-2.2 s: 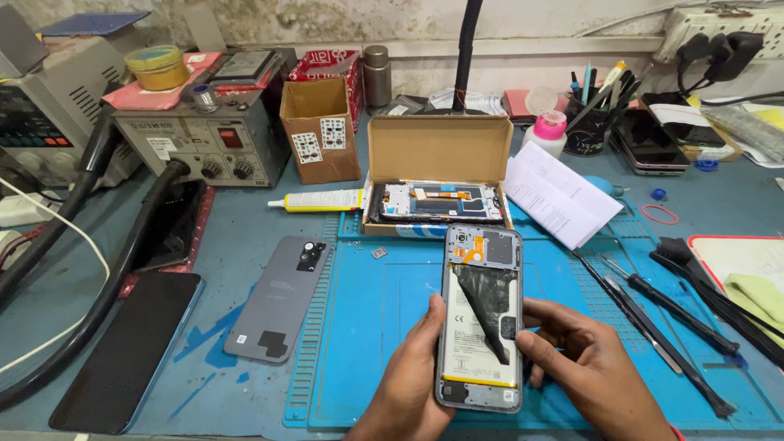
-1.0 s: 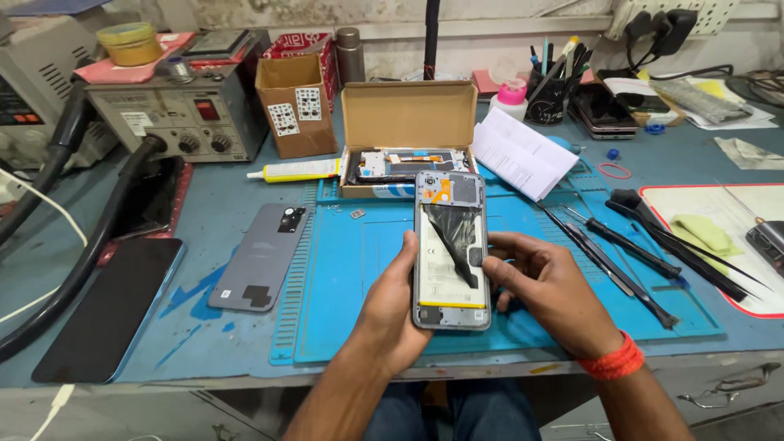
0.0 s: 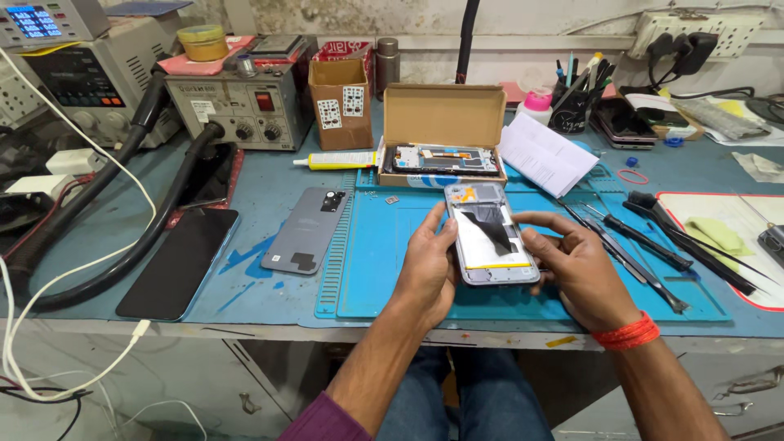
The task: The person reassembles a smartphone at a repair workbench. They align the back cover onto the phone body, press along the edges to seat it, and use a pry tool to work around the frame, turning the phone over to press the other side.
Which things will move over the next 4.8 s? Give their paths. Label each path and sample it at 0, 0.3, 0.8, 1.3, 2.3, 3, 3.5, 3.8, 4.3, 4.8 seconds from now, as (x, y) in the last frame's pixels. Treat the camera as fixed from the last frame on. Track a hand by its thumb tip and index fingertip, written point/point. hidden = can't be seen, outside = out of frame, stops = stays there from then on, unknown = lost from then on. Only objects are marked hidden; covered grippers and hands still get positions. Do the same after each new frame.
smartphone with back cover removed: (490, 233) (486, 233) (501, 214) (489, 220) (496, 215) (485, 214) (483, 216) (480, 222) (486, 224) (491, 226)
left hand: (453, 218)/(462, 196) (443, 216)/(453, 198) (525, 267)/(465, 142) (521, 246)/(457, 127) (516, 217)/(486, 136) (509, 217)/(471, 135) (508, 225)/(456, 153) (505, 229)/(448, 159) (526, 232)/(452, 138) (529, 222)/(497, 174)
right hand: (523, 235)/(508, 222) (512, 271)/(503, 231) (518, 225)/(526, 211) (554, 202)/(531, 190) (543, 192)/(529, 178) (525, 225)/(519, 202) (518, 231)/(515, 200) (516, 239)/(511, 208) (518, 240)/(518, 211) (513, 250)/(509, 214)

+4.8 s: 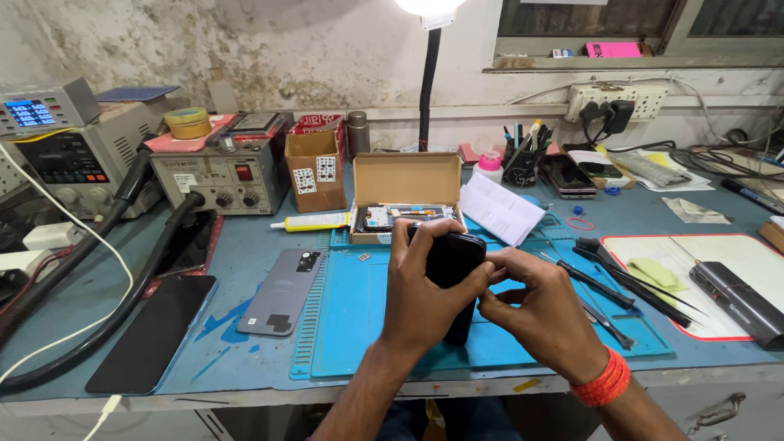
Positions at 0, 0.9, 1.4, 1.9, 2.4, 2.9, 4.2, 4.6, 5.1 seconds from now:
smartphone with back cover removed: (457, 277) (454, 266) (456, 259) (453, 261) (449, 262) (453, 260) (458, 270) (459, 272) (457, 279)
left hand: (489, 271)/(457, 229) (461, 244)/(439, 225) (453, 249)/(438, 235) (451, 252)/(435, 236) (448, 253)/(433, 238) (447, 254)/(435, 227) (488, 261)/(466, 219) (488, 263)/(465, 222) (469, 253)/(466, 222)
right hand: (480, 298)/(474, 264) (476, 247)/(466, 227) (466, 254)/(465, 238) (465, 255)/(466, 231) (463, 256)/(465, 231) (460, 256)/(466, 228) (496, 241)/(484, 230) stops

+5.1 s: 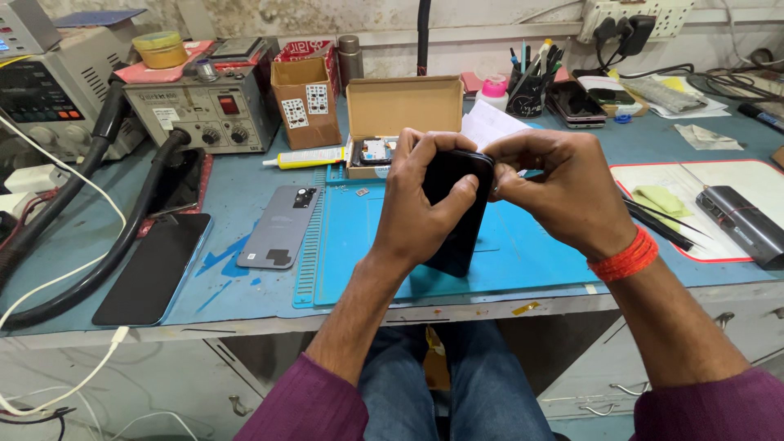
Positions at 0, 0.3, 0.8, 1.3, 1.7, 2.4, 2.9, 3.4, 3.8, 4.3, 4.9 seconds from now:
smartphone with back cover removed: (458, 211) (460, 207) (467, 208) (510, 214) (514, 212) (513, 212) (516, 212) (510, 219) (483, 222) (472, 244) (472, 254)
left hand: (471, 182)/(468, 150) (483, 192)/(454, 126) (508, 217)/(454, 123) (543, 237)/(498, 137) (546, 237)/(502, 137) (547, 239)/(499, 132) (549, 241)/(505, 135) (509, 205)/(500, 164) (489, 223)/(494, 187) (491, 250)/(502, 222) (493, 263)/(507, 239)
right hand: (496, 173)/(484, 158) (502, 183)/(489, 167) (519, 198)/(501, 182) (533, 192)/(519, 178) (530, 195)/(518, 188) (535, 199)/(535, 183) (536, 200)/(535, 179) (561, 192)/(543, 171) (544, 205)/(521, 170) (554, 233)/(531, 217) (547, 255)/(526, 239)

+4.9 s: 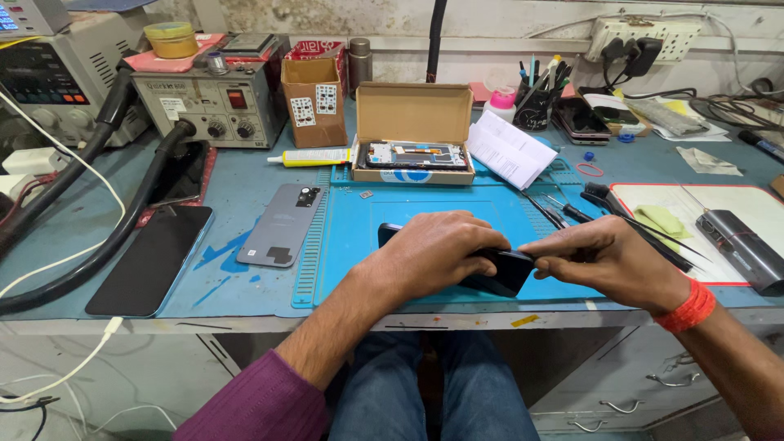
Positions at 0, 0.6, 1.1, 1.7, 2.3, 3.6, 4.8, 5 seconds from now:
smartphone with back cover removed: (472, 263) (471, 262) (467, 260) (465, 257) (462, 257) (461, 247) (475, 223) (474, 222)
long thin metal pry tool: (548, 214) (548, 214) (548, 214) (548, 214) (548, 214) (548, 214) (568, 197) (614, 112)
left hand: (493, 274)/(508, 250) (494, 273)/(507, 247) (493, 269)/(505, 241) (494, 265)/(502, 238) (492, 263)/(500, 237) (493, 248)/(493, 221) (484, 197)/(479, 167) (479, 196)/(477, 166)
right hand: (546, 269)/(526, 252) (537, 281)/(529, 259) (532, 284)/(527, 260) (530, 281)/(524, 259) (527, 282)/(520, 260) (561, 250)/(551, 238) (564, 200)/(565, 213) (567, 173)/(555, 164)

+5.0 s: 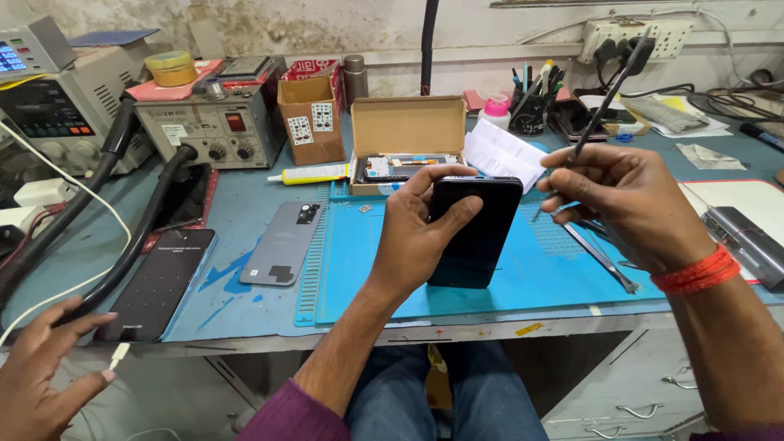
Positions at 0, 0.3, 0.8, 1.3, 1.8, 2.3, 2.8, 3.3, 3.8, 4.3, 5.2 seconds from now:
smartphone with back cover removed: (473, 232) (474, 232) (474, 233) (474, 233) (474, 233) (468, 230) (468, 222) (468, 218) (468, 216) (467, 217) (440, 222)
long thin metal pry tool: (593, 125) (645, 107) (647, 117) (530, 129) (535, 122) (564, 116) (506, 122) (507, 143) (505, 143) (507, 140) (580, 128)
left hand: (477, 205)/(473, 175) (481, 205)/(478, 177) (480, 205)/(476, 177) (477, 204)/(475, 185) (477, 206)/(478, 195) (472, 202)/(476, 192) (465, 192)/(470, 185) (438, 187)/(442, 217) (432, 190)/(438, 223) (465, 195)/(464, 181) (416, 170)/(422, 156)
right hand: (564, 177)/(553, 168) (580, 138)/(584, 134) (589, 144)/(592, 135) (526, 201)/(513, 202) (534, 192)/(522, 191) (537, 174)/(526, 170) (525, 166)/(498, 180) (517, 189)/(485, 203) (518, 189)/(483, 201) (519, 191)/(486, 204) (509, 141)/(513, 141)

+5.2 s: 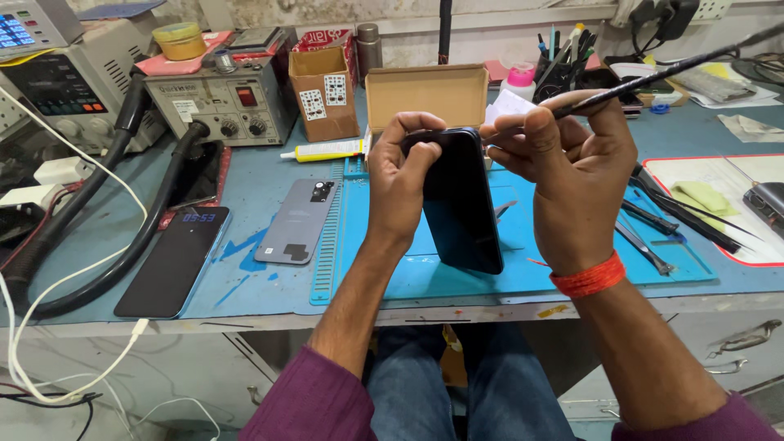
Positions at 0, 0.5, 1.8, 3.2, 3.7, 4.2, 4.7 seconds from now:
smartphone with back cover removed: (458, 200) (461, 199) (475, 196) (458, 194) (454, 216) stops
long thin metal pry tool: (625, 89) (637, 109) (592, 249) (582, 300) (541, 213) hidden hidden
left hand: (434, 145)/(440, 130) (444, 148)/(446, 132) (477, 152)/(475, 130) (438, 142)/(440, 122) (433, 137)/(447, 110) (425, 134)/(447, 114) (422, 133)/(439, 114)
right hand: (536, 111)/(540, 111) (547, 117)/(551, 111) (530, 202)/(543, 206) (529, 243)/(547, 243) (553, 236)/(561, 219) (487, 224)/(487, 201) (467, 210)/(468, 195)

